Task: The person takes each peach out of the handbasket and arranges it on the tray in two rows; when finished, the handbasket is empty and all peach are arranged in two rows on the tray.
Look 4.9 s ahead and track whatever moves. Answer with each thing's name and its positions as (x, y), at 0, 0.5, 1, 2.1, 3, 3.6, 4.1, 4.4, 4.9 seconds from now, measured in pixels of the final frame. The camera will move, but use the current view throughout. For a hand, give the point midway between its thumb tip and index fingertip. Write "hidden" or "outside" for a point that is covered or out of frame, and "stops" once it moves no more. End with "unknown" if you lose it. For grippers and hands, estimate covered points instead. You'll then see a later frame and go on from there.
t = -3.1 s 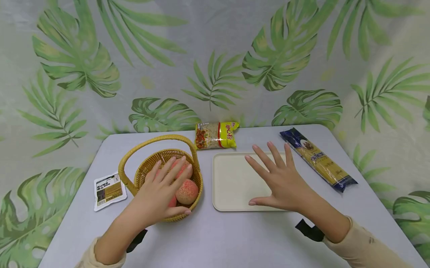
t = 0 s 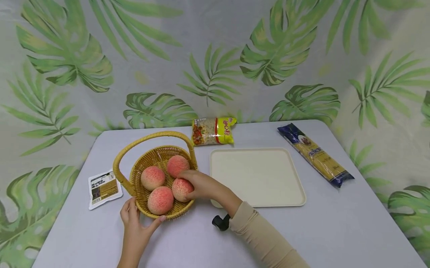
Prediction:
pink and yellow peach: (183, 189) (183, 186) (199, 170) (233, 157) stops
right hand: (184, 187) (185, 184) (204, 170) (235, 155) (209, 159) (180, 180) (172, 185) (168, 186) (165, 193)

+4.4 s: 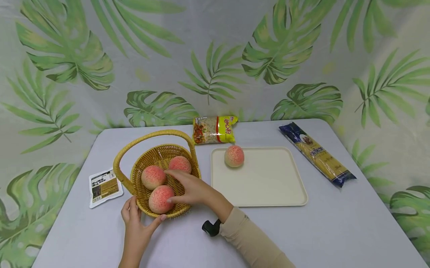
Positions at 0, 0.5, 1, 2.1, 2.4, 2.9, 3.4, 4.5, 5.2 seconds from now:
pink and yellow peach: (161, 199) (161, 199) (162, 200) (190, 172) (226, 155) (261, 153) stops
right hand: (169, 185) (165, 192) (164, 197) (192, 171) (228, 154) (263, 150) (265, 153) (236, 148) (185, 168)

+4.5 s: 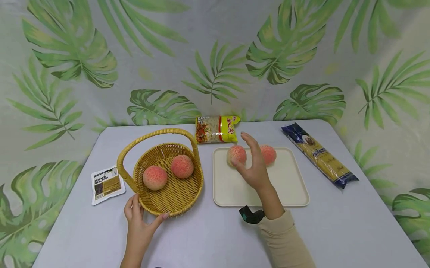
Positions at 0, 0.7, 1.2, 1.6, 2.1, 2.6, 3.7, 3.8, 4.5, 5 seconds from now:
pink and yellow peach: (182, 166) (182, 166) (181, 166) (180, 167) (178, 167) (176, 169) (201, 171) (210, 170) (239, 180) (239, 183)
right hand: (239, 147) (188, 167) (180, 166) (178, 165) (177, 167) (176, 168) (202, 172) (211, 170) (241, 178) (239, 172)

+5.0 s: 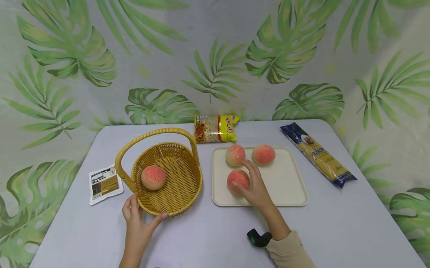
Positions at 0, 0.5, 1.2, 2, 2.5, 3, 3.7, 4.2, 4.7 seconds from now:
pink and yellow peach: (153, 177) (153, 177) (153, 177) (153, 177) (153, 177) (152, 183) (157, 181) (188, 171) (252, 170)
right hand: (239, 172) (191, 167) (166, 170) (159, 172) (154, 178) (154, 181) (157, 180) (189, 171) (254, 168)

